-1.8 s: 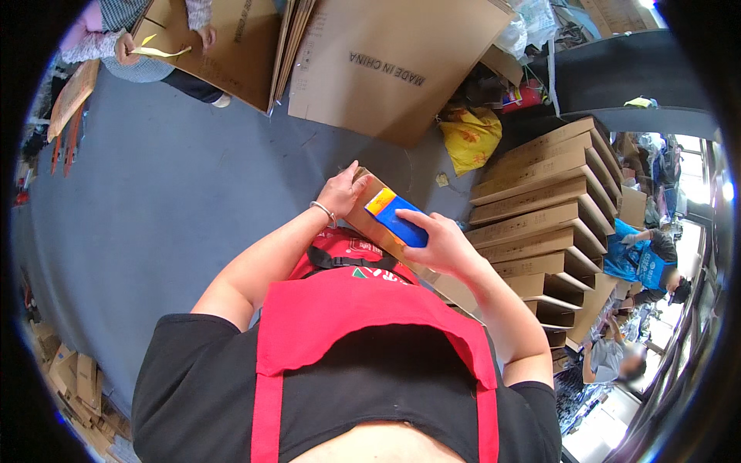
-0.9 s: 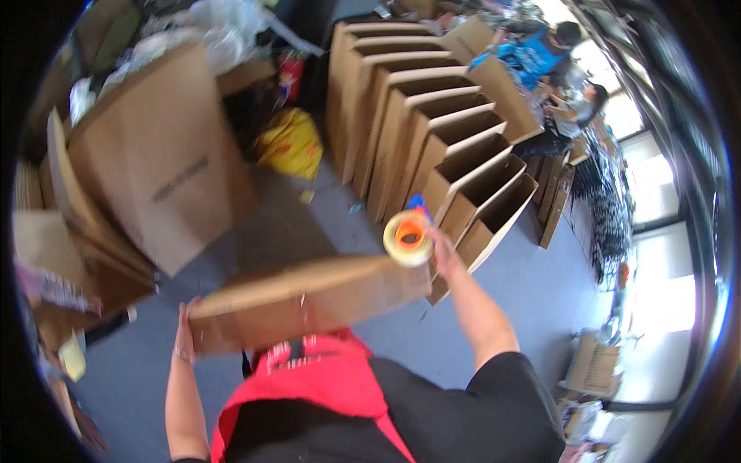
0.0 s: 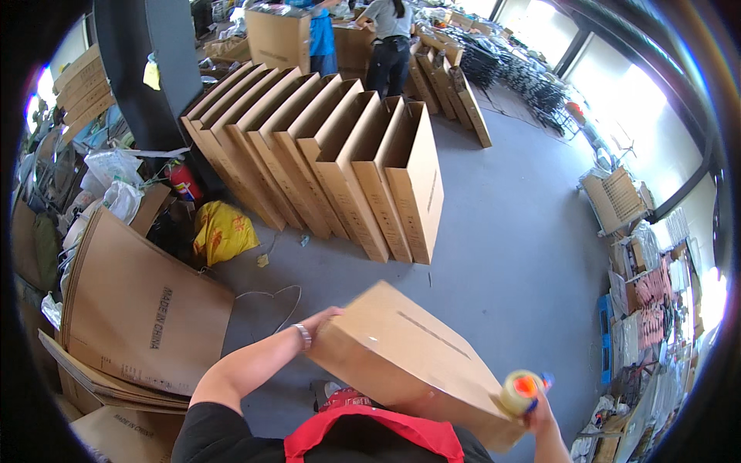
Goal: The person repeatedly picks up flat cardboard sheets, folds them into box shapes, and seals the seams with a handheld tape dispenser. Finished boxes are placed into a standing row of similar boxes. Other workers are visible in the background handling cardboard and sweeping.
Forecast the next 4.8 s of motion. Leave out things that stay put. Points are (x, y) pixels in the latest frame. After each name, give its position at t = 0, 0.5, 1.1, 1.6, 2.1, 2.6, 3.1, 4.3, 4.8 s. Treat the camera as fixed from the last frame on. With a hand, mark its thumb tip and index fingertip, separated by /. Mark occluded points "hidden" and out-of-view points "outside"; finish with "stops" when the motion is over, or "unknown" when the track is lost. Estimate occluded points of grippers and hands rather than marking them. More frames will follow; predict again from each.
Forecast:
blue and orange tape dispenser: (524, 391) (539, 427) (508, 219) (459, 233) (476, 178) (457, 242) (399, 254) (239, 202) (284, 284)
narrow brown cardboard box: (411, 365) (505, 289) (429, 187) (427, 200) (446, 179) (438, 192) stops
narrow brown cardboard box: (145, 307) (145, 307) (145, 307) (145, 307) (145, 307) (145, 307) (145, 307) (159, 321) (193, 343)
left hand: (344, 311)/(356, 327) (454, 327)/(449, 275) (427, 281)/(410, 259) (417, 209)/(400, 203) (432, 170)/(431, 168) (338, 228)/(330, 225) (161, 287)/(148, 296) (157, 254)/(157, 256) (245, 332)/(237, 328)
right hand: (536, 383)/(515, 384) (538, 415)/(533, 407) (520, 225)/(507, 224) (468, 234)/(460, 238) (485, 182)/(470, 185) (465, 238)/(453, 243) (393, 274)/(395, 268) (228, 236)/(224, 227) (309, 283)/(292, 282)

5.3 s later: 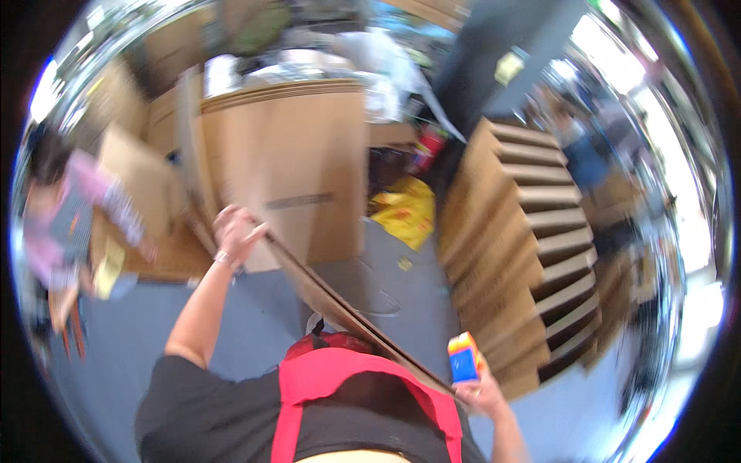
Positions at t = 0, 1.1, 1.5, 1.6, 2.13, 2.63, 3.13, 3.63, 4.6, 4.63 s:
blue and orange tape dispenser: (465, 360) (449, 437) (480, 424) (474, 424) (476, 444) (478, 388) (461, 383) (478, 390) (440, 345) (443, 345)
narrow brown cardboard box: (342, 313) (353, 365) (382, 363) (378, 362) (368, 377) (368, 359) (355, 350) (365, 348) (352, 329) (355, 328)
left hand: (262, 229)/(253, 223) (273, 274)/(279, 262) (290, 284)/(293, 272) (285, 282)/(288, 270) (254, 311)/(266, 297) (270, 382)/(280, 340) (278, 351)/(274, 335) (308, 329)/(324, 307) (294, 348)/(309, 333) (300, 347)/(320, 327)
right hand: (456, 394)/(455, 383) outside/(434, 456) (459, 444)/(459, 439) (451, 446)/(455, 441) (480, 423)/(482, 420) (464, 385)/(465, 382) (433, 394)/(444, 383) (503, 373)/(487, 372) (392, 373)/(402, 343) (391, 373)/(403, 342)

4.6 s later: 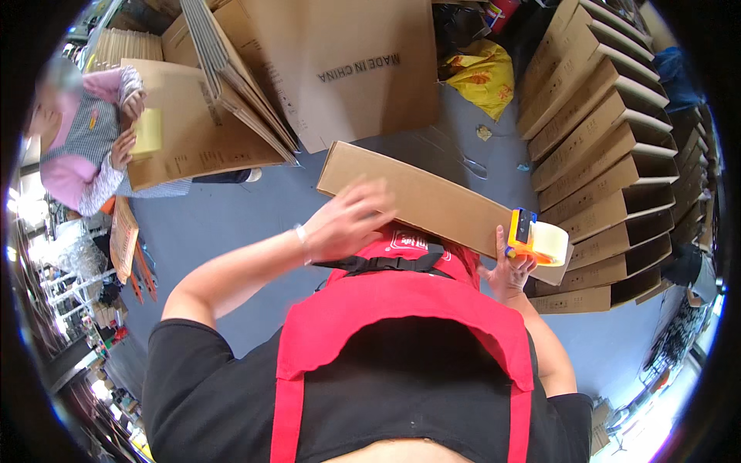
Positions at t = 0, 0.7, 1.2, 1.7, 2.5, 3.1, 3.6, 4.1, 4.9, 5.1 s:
blue and orange tape dispenser: (536, 240) (563, 241) (542, 233) (538, 311) (523, 300) (522, 301) (520, 296) (518, 289) (522, 319) (510, 303)
narrow brown cardboard box: (438, 208) (432, 263) (433, 264) (461, 265) (501, 250) (501, 250) (461, 261) (484, 279) (465, 286) (473, 286)
left hand: (374, 239)/(399, 213) (427, 267)/(476, 253) (417, 280)/(449, 251) (485, 278)/(521, 247) (546, 263)/(539, 276) (535, 206)/(533, 207) (510, 222)/(497, 190) (509, 280)/(523, 212) (476, 258)/(506, 217) (476, 266)/(515, 237)
right hand: (475, 265)/(493, 230) (574, 262)/(579, 238) (550, 247)/(539, 232) (548, 326)/(549, 305) (498, 323)/(535, 307) (502, 329)/(528, 309) (503, 320)/(526, 301) (499, 312)/(523, 292) (507, 342)/(527, 320) (499, 326)/(512, 301)

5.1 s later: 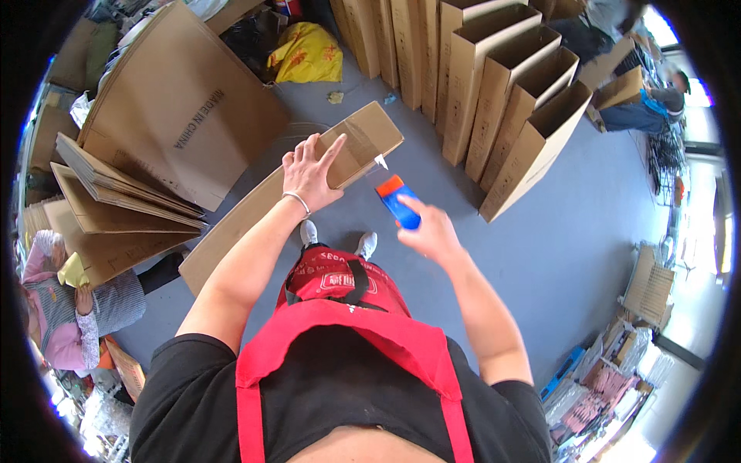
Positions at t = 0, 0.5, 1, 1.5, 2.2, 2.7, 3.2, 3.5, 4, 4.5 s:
blue and orange tape dispenser: (399, 203) (422, 200) (449, 130) (444, 123) (435, 116) (417, 111) (418, 134) (451, 150) (408, 237) (290, 265)
narrow brown cardboard box: (289, 197) (283, 167) (306, 109) (306, 109) (306, 109) (306, 109) (315, 141) (295, 151) (297, 167) (268, 193)
left hand: (337, 192)/(345, 138) (361, 180)/(368, 134) (403, 131)/(411, 138) (399, 127)/(407, 125) (383, 143)/(385, 148) (371, 129)/(348, 104) (398, 165)/(408, 146) (409, 168)/(380, 160) (393, 166)/(395, 155) (273, 212)/(280, 214)
right hand: (404, 233)/(403, 201) (420, 213)/(417, 184) (484, 154)/(452, 117) (486, 131)/(446, 111) (475, 121)/(437, 109) (451, 114)/(415, 108) (441, 138)/(419, 139) (455, 162)/(443, 152) (398, 265)/(417, 236) (295, 307)/(292, 273)

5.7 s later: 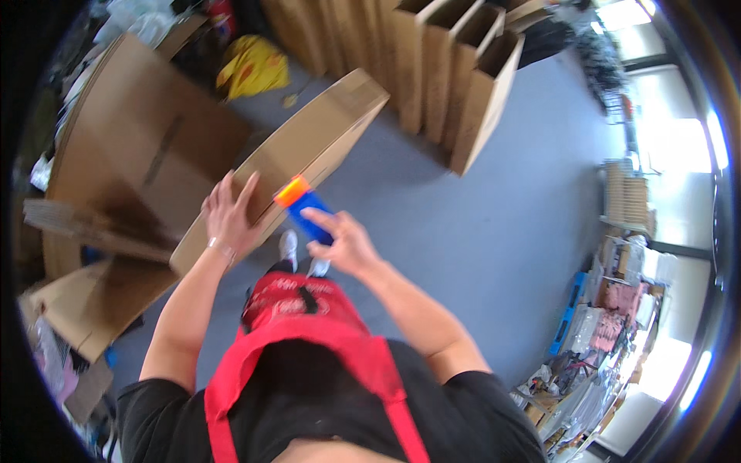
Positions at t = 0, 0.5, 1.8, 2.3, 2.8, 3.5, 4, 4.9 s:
blue and orange tape dispenser: (307, 210) (310, 224) (203, 298) (207, 287) (260, 281) (260, 275) (283, 302) (210, 264)
narrow brown cardboard box: (284, 168) (273, 177) (188, 204) (188, 204) (188, 204) (267, 193) (247, 218) (252, 202)
left hand: (260, 222)/(254, 177) (268, 227)/(267, 180) (185, 274)/(189, 283) (200, 256)/(206, 259) (204, 201)/(207, 204) (238, 202)/(226, 191) (221, 263)/(213, 216) (186, 271)/(196, 268)
right hand: (314, 248)/(310, 214) (297, 229)/(300, 216) (217, 338)/(202, 308) (221, 326)/(201, 296) (270, 315)/(261, 287) (270, 303)/(259, 274) (290, 327)/(283, 299) (252, 269)/(205, 265)

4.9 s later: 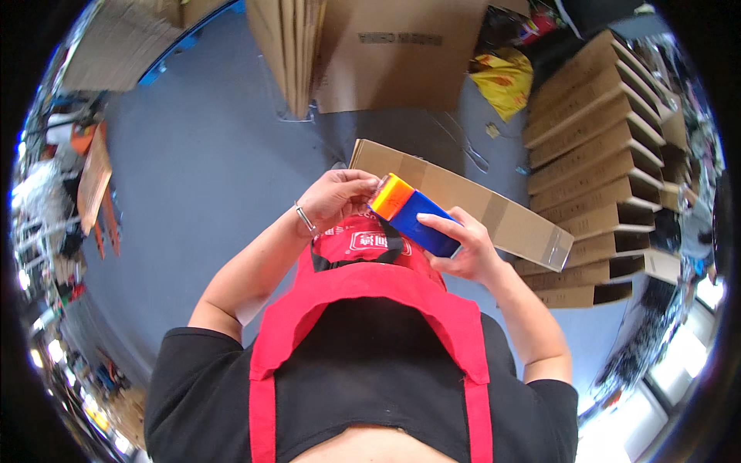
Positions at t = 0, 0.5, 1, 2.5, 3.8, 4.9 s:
blue and orange tape dispenser: (415, 215) (397, 198) (409, 191) (574, 234) (512, 384) (478, 383)
narrow brown cardboard box: (461, 203) (461, 203) (444, 200) (471, 244) (535, 338) (569, 328)
left hand: (372, 176)/(380, 184) (345, 171)/(351, 171) (355, 156)/(327, 147) (368, 215)/(361, 156) (477, 317)/(494, 290) (570, 333)/(566, 328)
right hand: (432, 257)/(420, 219) (426, 234)/(399, 197) (433, 223)/(411, 186) (580, 243)/(571, 238) (507, 394)/(510, 387) (482, 377)/(479, 373)

